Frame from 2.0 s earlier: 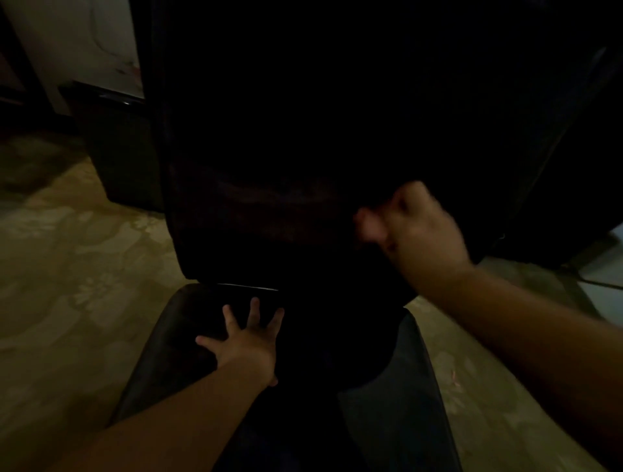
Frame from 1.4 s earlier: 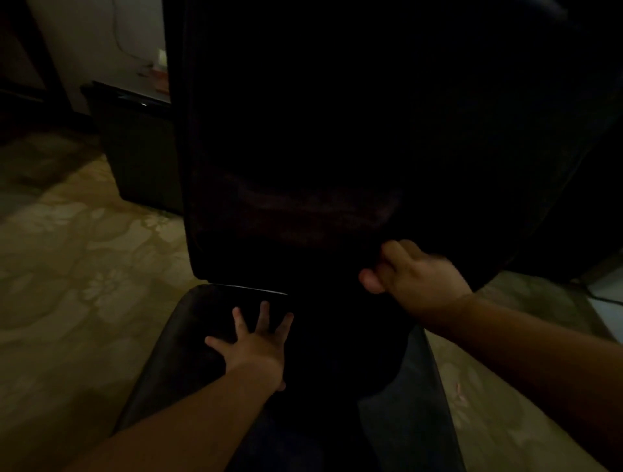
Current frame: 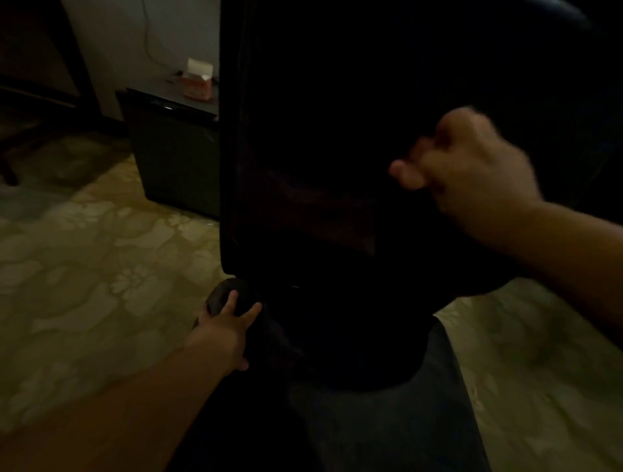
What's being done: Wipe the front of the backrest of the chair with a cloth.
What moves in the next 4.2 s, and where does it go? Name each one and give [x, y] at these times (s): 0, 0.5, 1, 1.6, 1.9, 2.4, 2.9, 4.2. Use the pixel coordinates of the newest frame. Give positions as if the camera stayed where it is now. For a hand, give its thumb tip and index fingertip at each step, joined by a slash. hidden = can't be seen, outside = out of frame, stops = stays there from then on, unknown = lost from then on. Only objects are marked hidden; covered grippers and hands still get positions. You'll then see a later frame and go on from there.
pink cloth: [412, 169] [369, 213] [369, 174] [383, 158] [359, 185] [361, 162] [326, 193] [295, 109]
right hand: [409, 177]/[409, 174] [375, 219]/[370, 223] [366, 168]/[379, 164] [381, 168]/[385, 141] [356, 177]/[365, 171] [360, 158]/[364, 166] [329, 191]/[330, 201] [305, 99]/[302, 107]

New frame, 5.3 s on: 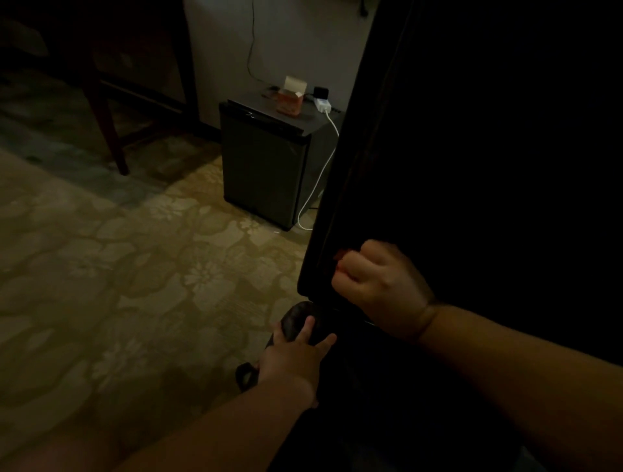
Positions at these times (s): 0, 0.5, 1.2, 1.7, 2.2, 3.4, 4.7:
pink cloth: [341, 258] [356, 151] [315, 277] [456, 247] outside outside [438, 444]
left hand: [311, 406]/[335, 332] [309, 407]/[334, 333] [311, 406]/[335, 331] [307, 387]/[330, 327] [301, 391]/[325, 330] outside/[351, 432] outside/[388, 417]
right hand: [345, 276]/[344, 279] [367, 134]/[371, 134] [319, 303]/[318, 299] [456, 280]/[454, 266] outside outside outside/[434, 434]

